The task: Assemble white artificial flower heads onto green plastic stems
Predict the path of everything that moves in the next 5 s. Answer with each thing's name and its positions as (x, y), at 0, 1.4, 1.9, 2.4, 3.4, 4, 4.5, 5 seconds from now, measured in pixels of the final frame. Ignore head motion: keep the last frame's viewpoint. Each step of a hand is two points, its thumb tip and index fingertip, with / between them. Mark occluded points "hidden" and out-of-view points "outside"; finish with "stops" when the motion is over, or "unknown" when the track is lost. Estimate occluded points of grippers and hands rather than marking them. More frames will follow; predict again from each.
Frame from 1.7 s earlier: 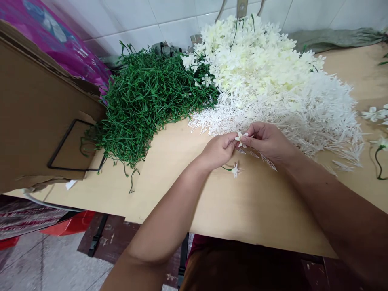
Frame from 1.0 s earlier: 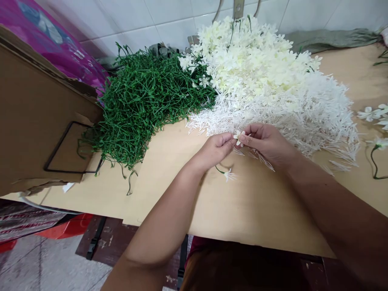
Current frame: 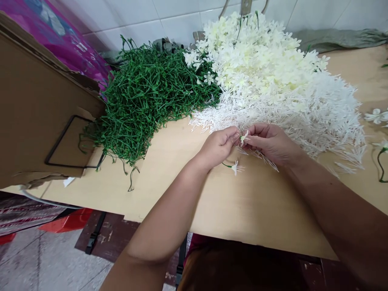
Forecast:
white flower petal piece: hidden hidden hidden hidden hidden hidden (267, 87) (245, 122)
left hand: (243, 134)/(235, 146) (247, 129)/(239, 144) (240, 135)/(235, 146) (242, 137)/(236, 147) (247, 126)/(239, 140) (241, 129)/(238, 142) (241, 128)/(238, 140) (247, 129)/(241, 122)
right hand: (241, 140)/(249, 140) (247, 138)/(252, 136) (240, 143)/(247, 140) (236, 146)/(244, 143) outside (238, 92)/(235, 84) (264, 85)/(261, 83) (249, 120)/(244, 115)

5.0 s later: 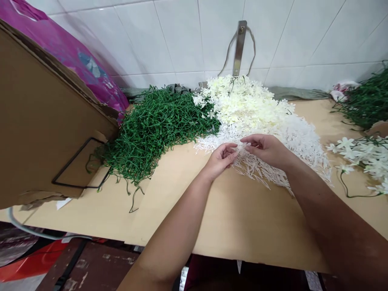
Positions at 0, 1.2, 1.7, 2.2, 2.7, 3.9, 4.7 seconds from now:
white flower petal piece: (241, 148) hidden hidden (237, 153) (238, 155) (238, 155) (239, 150)
right hand: (244, 147)/(239, 143) (236, 138)/(233, 139) (235, 139)/(232, 139) (242, 154)/(238, 154) (240, 156)/(240, 153) (238, 157)/(243, 151) (239, 153)/(245, 151)

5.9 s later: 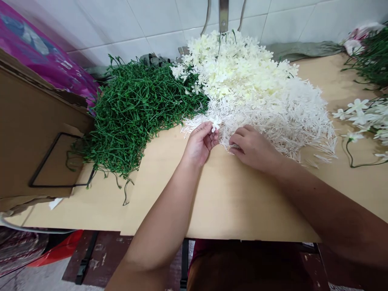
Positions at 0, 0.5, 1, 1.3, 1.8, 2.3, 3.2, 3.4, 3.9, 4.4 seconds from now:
white flower petal piece: (216, 124) (218, 126) (222, 129) (224, 128) (225, 129) (226, 130) (228, 132) (230, 134) (227, 135) (230, 133)
thin white plastic stamen: hidden (237, 133) (244, 123) (244, 125) (237, 130) (237, 131) (233, 138) (233, 137) (231, 135) hidden
left hand: (215, 122)/(210, 127) (218, 124)/(212, 129) (223, 127)/(215, 131) (223, 128)/(217, 131) (224, 127)/(218, 132) (224, 128)/(219, 133) (228, 129)/(223, 134) (229, 131)/(225, 134) stops
right hand: (232, 147)/(231, 148) (237, 133)/(240, 135) (241, 127)/(247, 117) (243, 125)/(245, 116) (238, 132)/(240, 120) (235, 134)/(237, 124) (231, 140)/(236, 138) (230, 141)/(236, 138) (233, 137)/(233, 139) (232, 137)/(230, 128)

